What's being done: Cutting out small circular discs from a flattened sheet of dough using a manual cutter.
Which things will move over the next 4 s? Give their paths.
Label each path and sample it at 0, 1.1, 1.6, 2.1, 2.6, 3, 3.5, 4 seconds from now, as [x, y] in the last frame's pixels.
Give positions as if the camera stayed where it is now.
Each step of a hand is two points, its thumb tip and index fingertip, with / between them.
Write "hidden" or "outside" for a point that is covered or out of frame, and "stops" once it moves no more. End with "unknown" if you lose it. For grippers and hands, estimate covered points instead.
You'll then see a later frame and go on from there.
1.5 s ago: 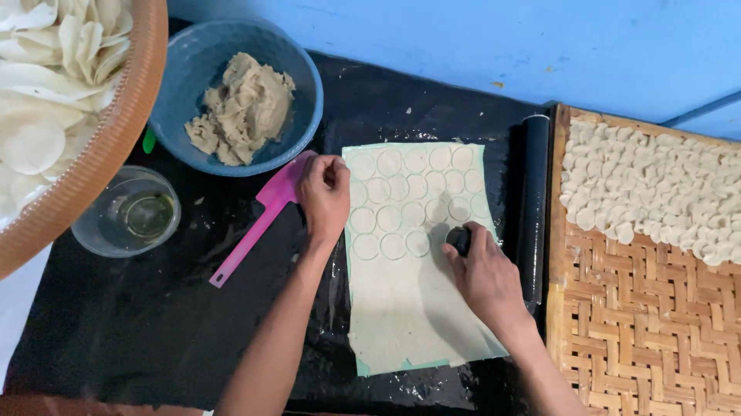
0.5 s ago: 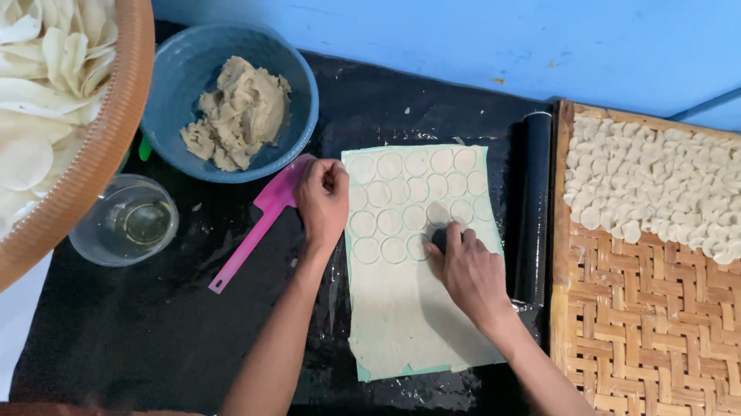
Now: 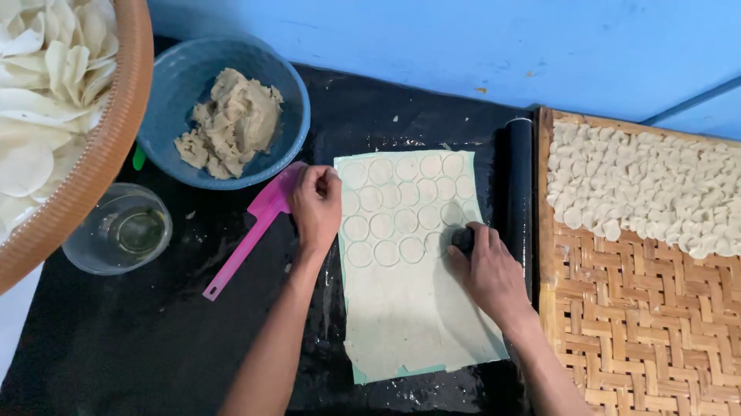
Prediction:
small black round cutter: [463, 239] [491, 231] [478, 230] [492, 223] [492, 185] [500, 171] [395, 249] [370, 242]
flattened dough sheet on green plastic: [416, 263] [413, 261] [414, 261] [414, 260] [416, 269] [423, 253] [437, 239] [432, 232]
left hand: [335, 172]/[333, 177] [331, 172]/[330, 174] [332, 173]/[331, 175] [330, 173]/[329, 175] [335, 171]/[335, 174] [351, 148]/[350, 149] [368, 139]/[364, 145] [368, 141]/[364, 144]
right hand: [451, 248]/[474, 227] [479, 239]/[500, 220] [466, 236]/[490, 226] [479, 226]/[504, 227] [496, 175]/[490, 183] [510, 161]/[496, 176] [384, 260]/[404, 232] [359, 259]/[380, 232]

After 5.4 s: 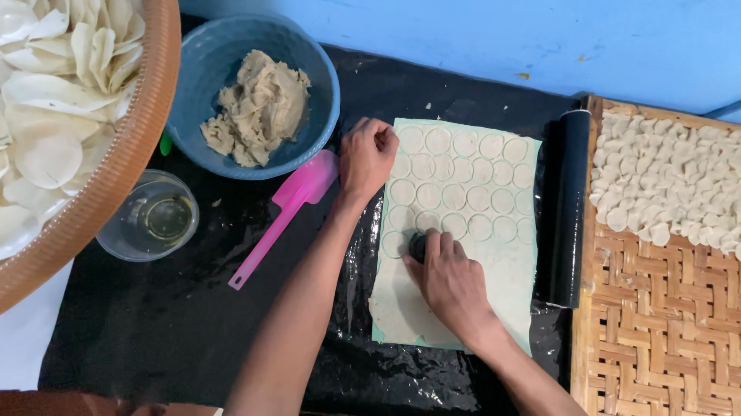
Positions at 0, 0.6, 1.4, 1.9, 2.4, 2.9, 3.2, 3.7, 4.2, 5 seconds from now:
small black round cutter: [419, 246] [419, 247] [444, 250] [441, 247] [455, 245] [475, 250] [468, 246] [466, 246] [504, 249] [489, 239]
right hand: [406, 260]/[432, 244] [403, 260]/[429, 244] [433, 262]/[455, 236] [427, 257]/[454, 246] [444, 254]/[467, 244] [464, 259]/[486, 236] [451, 252]/[479, 243] [453, 251]/[482, 243] [491, 257]/[518, 237] [475, 243]/[505, 240]

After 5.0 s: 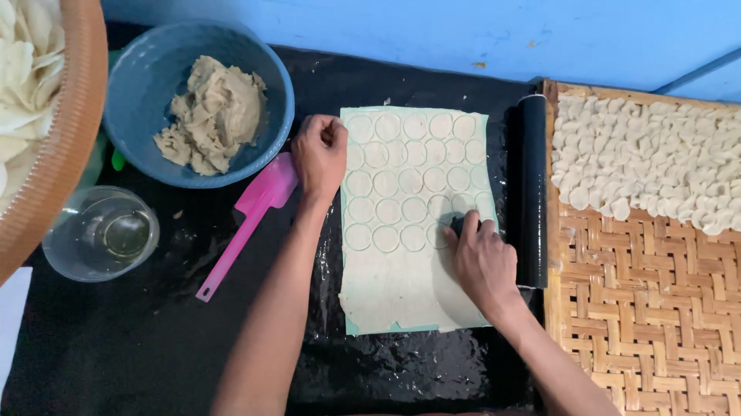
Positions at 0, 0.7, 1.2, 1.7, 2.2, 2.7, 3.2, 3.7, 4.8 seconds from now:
small black round cutter: [460, 225] [486, 228] [483, 223] [494, 148] [507, 122] [424, 208] [361, 227] [360, 228] [390, 233]
flattened dough sheet on green plastic: [418, 218] [418, 219] [419, 218] [418, 220] [416, 193] [422, 195] [426, 186] stops
left hand: [339, 122]/[338, 127] [339, 122]/[337, 127] [338, 122]/[336, 127] [336, 117]/[335, 120] [336, 86]/[344, 91] [348, 118]/[347, 100] [355, 116]/[339, 90] stops
right hand: [447, 231]/[475, 224] [472, 230]/[498, 220] [469, 225]/[498, 226] [499, 136]/[500, 148] [534, 111]/[501, 120] [413, 212]/[434, 198] [351, 241]/[371, 212] [347, 237]/[370, 216] [385, 252]/[397, 210]

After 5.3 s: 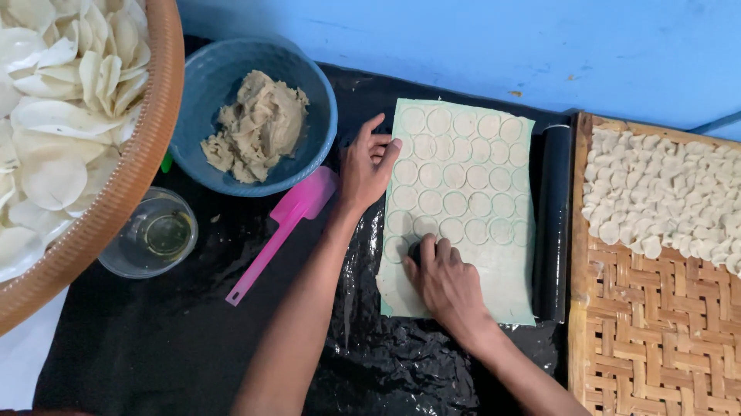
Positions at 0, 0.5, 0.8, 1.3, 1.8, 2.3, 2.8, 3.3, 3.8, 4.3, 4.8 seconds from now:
small black round cutter: [417, 253] [421, 253] [456, 256] [444, 252] [444, 253] [464, 252] [462, 248] [450, 239] [461, 237] [478, 246] [474, 240]
flattened dough sheet on green plastic: [459, 209] [461, 214] [458, 212] [458, 209] [459, 210] [461, 212] [444, 194] stops
left hand: [398, 142]/[383, 116] [398, 143]/[386, 118] [396, 142]/[383, 117] [396, 142]/[382, 116] [392, 144]/[392, 134] [389, 176]/[394, 136] [375, 160]/[372, 133] stops
right hand: [408, 260]/[434, 249] [408, 262]/[438, 248] [442, 266]/[467, 246] [430, 257]/[459, 253] [429, 261]/[457, 249] [454, 255]/[478, 253] [449, 258]/[476, 236] [438, 246]/[466, 237] [454, 245]/[480, 236] [466, 254]/[492, 236] [460, 244]/[491, 239]

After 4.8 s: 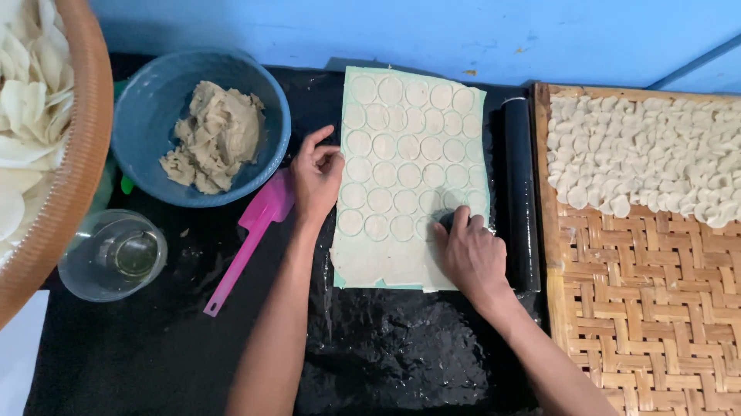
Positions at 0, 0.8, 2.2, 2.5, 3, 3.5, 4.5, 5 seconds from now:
small black round cutter: [448, 223] [471, 225] [394, 248] [355, 229] [353, 227] [371, 252] [394, 232] [383, 228]
flattened dough sheet on green plastic: [410, 179] [412, 179] [412, 161] stops
right hand: [435, 229]/[464, 220] [459, 229]/[488, 227] [385, 260]/[407, 230] [344, 245]/[363, 215] [339, 240]/[362, 225] [359, 261]/[382, 236] [381, 245]/[406, 225] [372, 239]/[397, 227]

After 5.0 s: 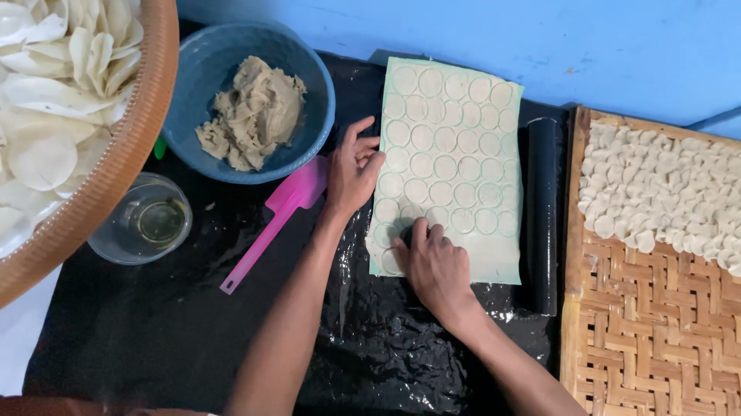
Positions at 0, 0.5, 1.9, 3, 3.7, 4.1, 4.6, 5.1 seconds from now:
small black round cutter: [409, 237] [421, 237] [475, 235] [477, 241] [479, 248] [522, 249] [516, 261] [524, 269]
right hand: [396, 246]/[423, 238] [409, 244]/[435, 237] [460, 241]/[484, 228] [463, 246]/[488, 245] [471, 249]/[500, 242] [508, 248]/[533, 240] [509, 264]/[534, 244] [516, 273]/[542, 257]

